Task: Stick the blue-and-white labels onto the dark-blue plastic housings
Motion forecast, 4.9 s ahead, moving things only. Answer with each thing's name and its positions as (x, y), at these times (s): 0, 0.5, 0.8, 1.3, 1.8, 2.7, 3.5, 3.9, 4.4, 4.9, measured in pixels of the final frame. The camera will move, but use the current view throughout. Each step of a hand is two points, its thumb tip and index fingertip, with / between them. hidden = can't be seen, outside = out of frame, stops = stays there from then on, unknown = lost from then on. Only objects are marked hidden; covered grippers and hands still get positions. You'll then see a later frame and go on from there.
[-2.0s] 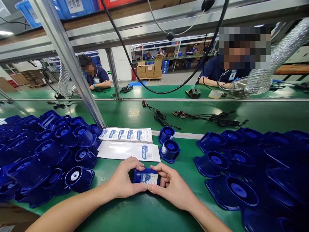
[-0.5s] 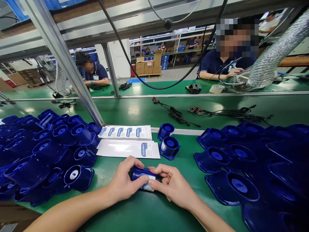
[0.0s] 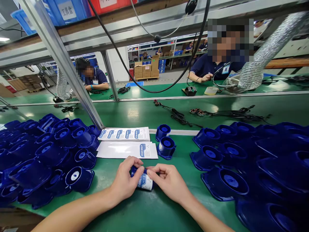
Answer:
dark-blue plastic housing: (142, 179) (143, 178) (143, 176) (143, 179) (144, 180) (145, 181) (146, 186) (144, 186) (146, 174) (141, 171)
left hand: (142, 167)/(142, 166) (141, 165)/(142, 164) (140, 165)/(142, 164) (139, 167)/(141, 161) (133, 163)/(139, 157) (138, 176)/(142, 161) (140, 179)/(143, 163) (137, 182)/(141, 164) (135, 171)/(138, 151) (138, 167)/(138, 155)
right hand: (146, 174)/(148, 177) (141, 189)/(140, 172) (140, 185)/(143, 174) (140, 179)/(140, 171) (139, 188)/(135, 171) (139, 193)/(140, 179) (148, 184)/(143, 177) (154, 178)/(145, 170) (158, 177)/(144, 158) (146, 176)/(140, 158)

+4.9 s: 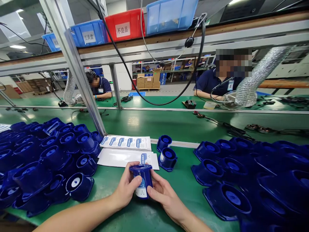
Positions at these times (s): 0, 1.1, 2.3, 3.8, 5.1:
dark-blue plastic housing: (142, 181) (144, 179) (142, 180) (153, 209) (153, 209)
blue-and-white label: (146, 159) (146, 159) (146, 159) (146, 159) (160, 165)
left hand: (140, 176)/(140, 165) (150, 193)/(133, 156) (139, 173)/(137, 158) (137, 169)/(139, 158) (132, 162)/(138, 154)
right hand: (148, 186)/(142, 167) (149, 184)/(144, 167) (147, 183)/(141, 169) (152, 176)/(150, 182) (171, 170)/(166, 164)

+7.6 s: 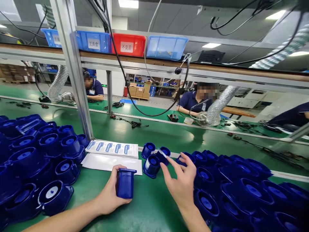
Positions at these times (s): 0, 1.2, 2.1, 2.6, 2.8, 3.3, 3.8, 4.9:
dark-blue plastic housing: (126, 183) (130, 193) (126, 185) stops
blue-and-white label: (161, 153) (147, 156) (146, 179) (136, 189) (135, 190) stops
left hand: (131, 200)/(125, 169) (133, 217)/(129, 176) (131, 199)/(127, 172) (128, 197)/(127, 171) stops
right hand: (164, 166)/(167, 158) (145, 189)/(151, 164) (153, 186)/(153, 187) (142, 188)/(143, 194) (141, 189)/(142, 194) stops

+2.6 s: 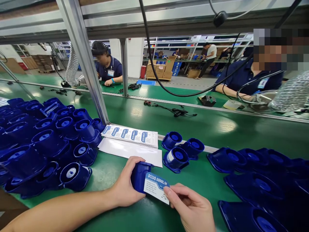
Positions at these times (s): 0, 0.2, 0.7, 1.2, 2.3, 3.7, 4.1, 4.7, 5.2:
dark-blue plastic housing: (141, 177) (141, 177) (141, 177) (142, 177) (142, 177) (142, 178) (142, 178) (143, 180) (151, 189)
blue-and-white label: (157, 188) (155, 188) (155, 186) (154, 186) (154, 187) (154, 186) (154, 186) (153, 186) (158, 196)
left hand: (146, 191)/(145, 163) (145, 191)/(145, 163) (145, 191)/(146, 164) (145, 191)/(146, 163) (144, 191)/(146, 163) (145, 191)/(147, 164) (145, 191)/(146, 163) (148, 192)/(148, 165) (148, 202)/(155, 175)
right hand: (164, 188)/(165, 194) (163, 188)/(163, 193) (162, 187)/(162, 192) (162, 187)/(163, 192) (161, 187)/(162, 191) (160, 186)/(161, 189) (160, 185)/(161, 190) (163, 185)/(171, 175) (149, 193)/(154, 171)

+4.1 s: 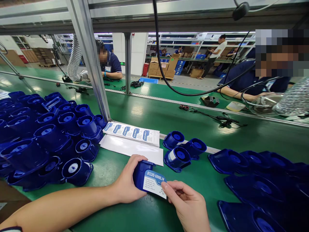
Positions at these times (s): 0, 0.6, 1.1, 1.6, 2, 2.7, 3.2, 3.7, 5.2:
dark-blue plastic housing: (143, 175) (145, 178) (152, 186) (152, 188) (152, 188) (153, 176) (152, 180) (153, 184) (153, 193)
blue-and-white label: (155, 184) (155, 184) (159, 194) (159, 200) (157, 194) (156, 178) (156, 181) (157, 185) (157, 199)
left hand: (146, 188)/(149, 162) (149, 189)/(151, 164) (149, 199)/(158, 174) (151, 199)/(160, 178) (147, 197)/(157, 174) (146, 192)/(147, 162) (148, 190)/(148, 167) (150, 192)/(149, 173) (153, 183)/(148, 178)
right hand: (162, 183)/(163, 189) (164, 184)/(173, 174) (150, 190)/(155, 170) (151, 191)/(159, 178) (148, 192)/(157, 173) (159, 192)/(158, 171) (154, 191)/(156, 174) (155, 193)/(160, 180) (159, 193)/(163, 192)

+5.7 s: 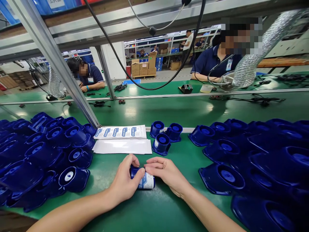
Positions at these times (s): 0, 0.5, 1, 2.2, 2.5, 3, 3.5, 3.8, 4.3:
dark-blue plastic housing: (143, 179) (143, 176) (143, 177) (143, 179) (143, 182) (144, 184) (144, 185) (142, 180) (138, 186)
blue-and-white label: (146, 181) (144, 177) (146, 177) (145, 180) (145, 189) (147, 190) (147, 188) (142, 184) (137, 190)
left hand: (143, 169)/(138, 169) (140, 162)/(137, 165) (141, 166)/(138, 167) (132, 171)/(139, 165) (134, 180)/(141, 169) (137, 179)/(141, 172) (137, 179)/(141, 171) (133, 167)/(140, 164) (130, 167)/(131, 174)
right hand: (145, 169)/(146, 163) (141, 190)/(135, 167) (140, 184)/(136, 169) (136, 187)/(140, 177) (138, 181)/(141, 177) (142, 182)/(141, 178) (153, 177)/(147, 172) (147, 184)/(141, 166) (140, 179)/(137, 160)

